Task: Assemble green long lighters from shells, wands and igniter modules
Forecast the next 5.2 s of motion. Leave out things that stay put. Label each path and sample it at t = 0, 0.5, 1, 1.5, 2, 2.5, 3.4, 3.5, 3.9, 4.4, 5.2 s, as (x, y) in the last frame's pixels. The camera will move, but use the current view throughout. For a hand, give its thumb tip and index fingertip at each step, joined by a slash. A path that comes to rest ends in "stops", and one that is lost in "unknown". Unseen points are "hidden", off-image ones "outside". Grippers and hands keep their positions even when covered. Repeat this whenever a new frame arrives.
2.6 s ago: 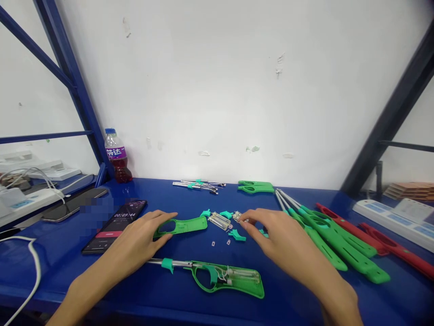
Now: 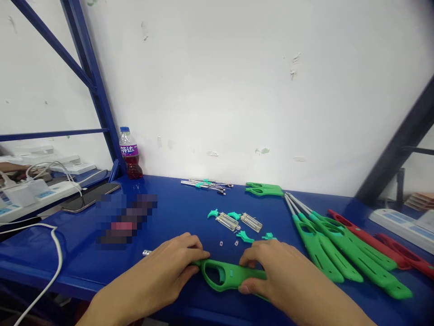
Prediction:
green lighter shell half: (234, 275) (233, 276) (233, 278) (236, 275) (257, 266) (259, 280) (258, 281) (255, 278) (250, 286) (237, 265) hidden
green lighter body with metal wand: (229, 282) (229, 282) (229, 283) (233, 277) (252, 266) (255, 279) (255, 281) (252, 278) (242, 285) (229, 261) (221, 259)
small screwdriver with clear and red handle: hidden hidden hidden hidden hidden hidden (298, 269) (296, 266) hidden hidden (290, 245)
left hand: (195, 265)/(214, 263) (196, 262)/(210, 270) (195, 260)/(207, 273) (193, 251)/(213, 258) (191, 241)/(208, 218) (207, 261)/(217, 251) (196, 252)/(217, 244) (192, 249)/(217, 241) (204, 259)/(231, 252) (212, 271)/(223, 251) (209, 272)/(225, 251)
right hand: (245, 288)/(240, 275) (243, 288)/(240, 279) (242, 293)/(240, 278) (250, 295)/(252, 278) (266, 286)/(259, 270) (264, 292)/(253, 277) (255, 279)/(254, 274) (255, 274)/(254, 270) (241, 245)/(243, 277) (236, 276)/(228, 265) (250, 235)/(252, 245)

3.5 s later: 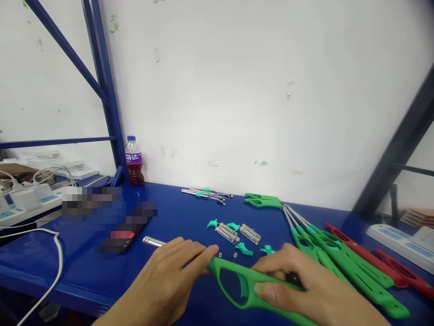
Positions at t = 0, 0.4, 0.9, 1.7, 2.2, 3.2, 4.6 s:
green lighter shell half: (254, 289) (248, 296) (236, 275) hidden hidden hidden hidden
green lighter body with metal wand: (251, 289) (241, 296) (229, 271) (221, 270) (220, 286) (222, 286) (223, 284)
small screwdriver with clear and red handle: (293, 278) hidden hidden (287, 257) hidden hidden hidden
left hand: (193, 259)/(218, 251) (204, 269)/(230, 263) (212, 281)/(223, 262) (208, 284)/(224, 262) (205, 301)/(227, 276) (211, 298)/(228, 277) (211, 298)/(228, 277)
right hand: (254, 285)/(253, 282) (240, 255)/(242, 289) (236, 287)/(228, 276) (249, 246)/(251, 257) (262, 234)/(256, 240) (245, 249)/(235, 244) (250, 246)/(245, 250)

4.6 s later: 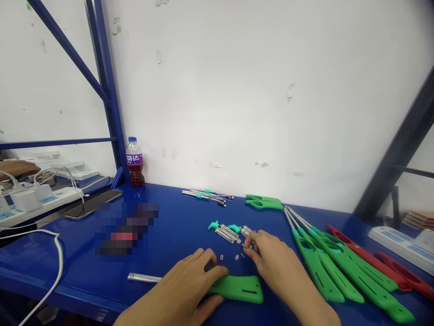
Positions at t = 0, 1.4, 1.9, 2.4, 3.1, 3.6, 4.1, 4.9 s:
green lighter body with metal wand: (225, 287) (224, 279) (225, 278) (225, 279) (224, 279) (224, 278) (225, 278) (232, 282)
small screwdriver with clear and red handle: hidden hidden hidden hidden hidden hidden (303, 240) (293, 246)
left hand: (214, 301)/(230, 279) (214, 290)/(229, 270) (216, 288)/(228, 269) (216, 288)/(228, 267) (213, 290)/(227, 267) (210, 291)/(226, 269) (213, 286)/(229, 265) (220, 291)/(235, 273)
right hand: (252, 248)/(247, 252) (253, 256)/(252, 265) (254, 260)/(251, 267) (253, 261)/(250, 268) (256, 269)/(253, 273) (257, 270)/(255, 272) (273, 224)/(281, 249) (293, 203)/(305, 248)

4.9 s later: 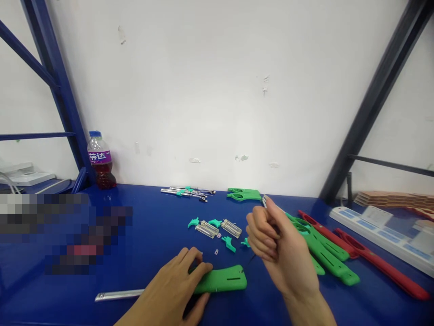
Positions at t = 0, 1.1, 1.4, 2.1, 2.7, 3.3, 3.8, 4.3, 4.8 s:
small screwdriver with clear and red handle: (264, 239) (254, 240) (254, 240) (240, 244) (250, 251) stops
right hand: (264, 196)/(276, 239) (250, 199)/(255, 240) (253, 198)/(258, 239) (231, 222)/(220, 227) (247, 239)/(233, 236) (242, 234)/(232, 232) (250, 234)/(236, 223) (246, 240)/(232, 227) (250, 234)/(229, 232)

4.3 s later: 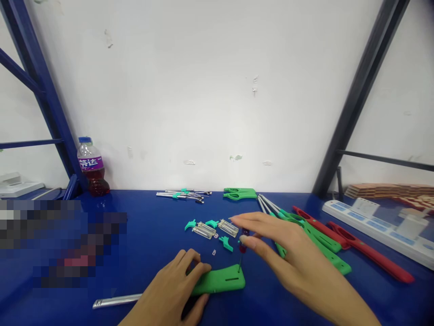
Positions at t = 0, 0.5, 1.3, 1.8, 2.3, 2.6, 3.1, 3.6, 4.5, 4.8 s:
right hand: (240, 239)/(226, 226) (244, 232)/(223, 231) (241, 232)/(242, 238) (235, 238)/(236, 241) (248, 226)/(239, 237) (243, 224)/(251, 240) (238, 218)/(237, 225) (246, 225)/(231, 221) (240, 228)/(229, 228) (253, 238)/(236, 230)

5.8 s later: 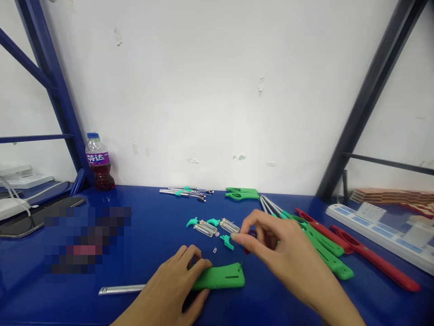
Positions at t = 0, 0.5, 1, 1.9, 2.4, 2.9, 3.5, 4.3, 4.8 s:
green lighter body with metal wand: (210, 278) (210, 278) (210, 278) (212, 279) (214, 282) (221, 243) (283, 233) (268, 254) (268, 254)
small screwdriver with clear and red handle: (247, 250) (246, 255) (245, 250) (270, 235) (267, 232) (261, 247) hidden hidden hidden
left hand: (200, 286)/(213, 270) (201, 286)/(215, 270) (201, 286)/(213, 271) (202, 288)/(214, 271) (193, 282)/(215, 270) (171, 258)/(194, 252) (184, 254)/(202, 250) (185, 259)/(201, 270) (183, 262)/(198, 274)
right hand: (236, 234)/(242, 243) (240, 237)/(247, 250) (237, 231)/(251, 243) (274, 204)/(283, 228) (239, 219)/(249, 242) (232, 251)/(238, 259) (289, 231)/(295, 237) (265, 233)/(267, 246) (245, 198)/(245, 191)

